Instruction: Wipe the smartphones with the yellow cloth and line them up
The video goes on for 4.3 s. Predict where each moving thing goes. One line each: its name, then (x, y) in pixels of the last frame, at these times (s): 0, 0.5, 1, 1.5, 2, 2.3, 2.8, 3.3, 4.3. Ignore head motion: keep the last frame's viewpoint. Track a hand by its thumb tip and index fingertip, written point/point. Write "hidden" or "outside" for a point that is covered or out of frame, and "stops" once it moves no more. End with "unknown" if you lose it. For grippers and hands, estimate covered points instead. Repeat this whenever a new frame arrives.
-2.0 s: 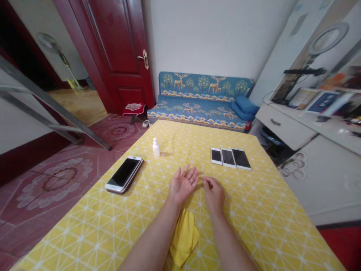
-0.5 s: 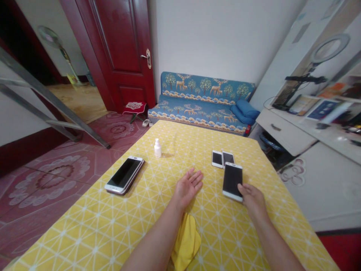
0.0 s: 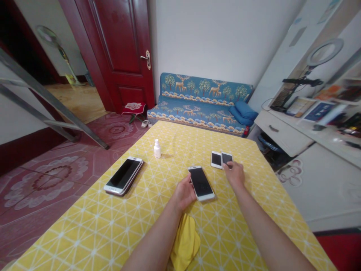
large white smartphone: (201, 183) (201, 182) (199, 186) (200, 187) (201, 188) (202, 188) (205, 180) (207, 172) hidden
medium white smartphone: (227, 159) (216, 168) (202, 180) (200, 182) (201, 182) (201, 186) (200, 181) (206, 176) (153, 179)
small white smartphone: (216, 160) (216, 160) (216, 160) (215, 159) (214, 161) (203, 174) (198, 179) (205, 185) (152, 178)
left hand: (191, 173)/(200, 175) (192, 174)/(199, 176) (199, 179)/(201, 176) (202, 185)/(200, 176) (200, 181)/(200, 176) (197, 176)/(202, 176) (203, 183)/(200, 174) (207, 191)/(203, 172) (154, 179)/(152, 171)

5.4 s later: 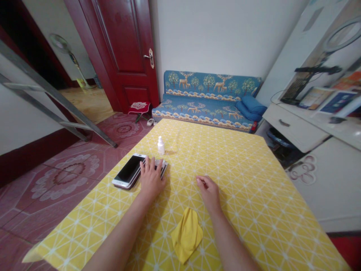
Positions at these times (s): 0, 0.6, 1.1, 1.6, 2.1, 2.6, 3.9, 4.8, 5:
small white smartphone: (159, 167) (152, 170) (147, 173) stops
yellow cloth: (187, 235) (187, 235) (187, 235) (187, 235) (187, 235) (185, 231) (195, 219) (199, 212) (198, 213)
left hand: (163, 175)/(161, 159) (164, 173)/(162, 159) (141, 168)/(126, 157) (137, 173)/(129, 161) (137, 171)/(130, 163) (123, 168)/(124, 164) (118, 167)/(124, 164) stops
right hand: (199, 179)/(196, 178) (200, 180)/(196, 178) (190, 183)/(187, 179) (143, 200)/(156, 174) (160, 190)/(164, 174) (187, 224)/(180, 210) (201, 207)/(203, 207) (203, 201)/(201, 197) (202, 201)/(201, 197)

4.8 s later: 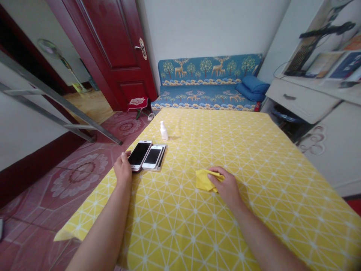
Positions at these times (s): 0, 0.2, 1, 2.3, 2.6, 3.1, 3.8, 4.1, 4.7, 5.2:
small white smartphone: (152, 156) (152, 156) (152, 156) (152, 156) (152, 156) (152, 156) (156, 155) (162, 157) (206, 156) (211, 161)
yellow cloth: (207, 180) (206, 181) (205, 181) (205, 180) (204, 181) (205, 181) (205, 181) (205, 181) (231, 167) (214, 166)
left hand: (124, 154)/(130, 152) (123, 154)/(130, 152) (122, 154)/(129, 152) (141, 164)/(131, 144) (140, 160)/(132, 141) (151, 161)/(146, 151) (156, 166)/(149, 153) (160, 168)/(155, 160) (205, 161)/(207, 161) (204, 164)/(212, 164)
right hand: (210, 175)/(209, 171) (210, 174)/(208, 172) (209, 175)/(208, 172) (209, 175)/(207, 173) (209, 176)/(207, 172) (209, 176)/(207, 173) (209, 175)/(207, 173) (209, 176)/(206, 173) (235, 164)/(236, 163) (216, 178)/(207, 172)

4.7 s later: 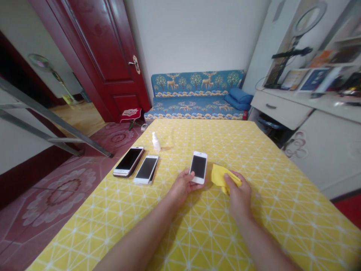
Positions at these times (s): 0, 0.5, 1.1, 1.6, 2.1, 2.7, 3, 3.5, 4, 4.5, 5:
small white smartphone: (198, 167) (203, 172) (213, 182) (216, 188) (204, 168) (198, 167) (198, 167) (213, 186) (200, 169) (204, 187) (205, 191)
yellow cloth: (223, 178) (206, 180) (225, 174) (224, 170) (208, 185) (210, 180) (210, 180) (219, 174) (209, 182) (213, 179) (217, 178)
left hand: (197, 172)/(199, 172) (197, 176)/(204, 176) (206, 184)/(217, 183) (212, 195)/(221, 184) (201, 182)/(206, 173) (196, 178)/(200, 166) (198, 179)/(199, 164) (211, 201)/(220, 186) (198, 180)/(201, 175) (203, 183)/(210, 182) (201, 182)/(217, 202)
right hand: (227, 174)/(228, 172) (209, 190)/(200, 184) (223, 175)/(217, 171) (224, 177)/(217, 169) (206, 194)/(201, 182) (213, 191)/(203, 181) (213, 190)/(203, 181) (222, 184)/(216, 170) (213, 192)/(204, 183) (217, 189)/(209, 178) (221, 184)/(216, 171)

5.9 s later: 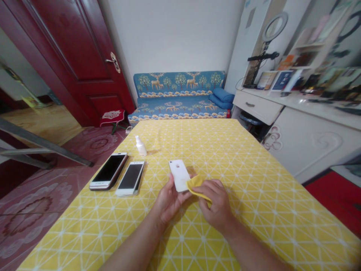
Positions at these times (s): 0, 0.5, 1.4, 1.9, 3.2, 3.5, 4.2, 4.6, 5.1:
medium white smartphone: (131, 178) (131, 178) (131, 178) (131, 178) (168, 177) (177, 179) (185, 185) (183, 185) (186, 192)
small white smartphone: (180, 175) (192, 178) (219, 149) stops
yellow cloth: (197, 187) (195, 212) (195, 212) (185, 200) (190, 186) (200, 174) (195, 172) (181, 183) (189, 172)
left hand: (174, 173)/(187, 171) (189, 181)/(187, 168) (193, 183)/(196, 179) (183, 175)/(186, 171) (171, 171)/(171, 168) (171, 171)/(180, 168) (179, 177)/(189, 174) (179, 176)/(186, 178) (177, 176)/(194, 174)
right hand: (202, 197)/(191, 192) (194, 190)/(193, 178) (222, 153)/(224, 151) (193, 200)/(189, 203) (191, 180)/(190, 182) (201, 169)/(200, 167) (199, 170)/(195, 168) (185, 183)/(179, 179) (192, 174)/(188, 168)

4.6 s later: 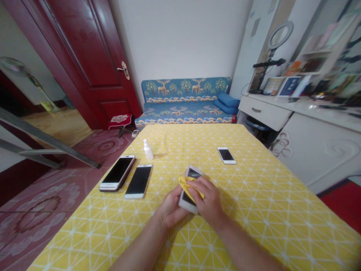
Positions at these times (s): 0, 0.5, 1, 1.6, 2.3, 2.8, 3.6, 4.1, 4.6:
medium white smartphone: (191, 190) (193, 197) (183, 181) (179, 181) (194, 198) (185, 194) (172, 184) (190, 175) (246, 151)
yellow cloth: (188, 187) (196, 177) (176, 200) (183, 196) (204, 182) (199, 177) (174, 229) (175, 239) (175, 239)
left hand: (186, 181)/(193, 183) (184, 180)/(201, 179) (170, 175)/(186, 170) (177, 179)/(181, 186) (201, 206)/(200, 179) (182, 188)/(195, 185) (166, 173)/(180, 177) (185, 183)/(178, 167) (190, 185)/(190, 177)
right hand: (192, 188)/(186, 184) (199, 179)/(195, 173) (183, 198)/(174, 195) (189, 199)/(181, 191) (209, 181)/(203, 173) (202, 179)/(198, 173) (174, 222)/(181, 231) (195, 183)/(193, 184) (253, 153)/(252, 156)

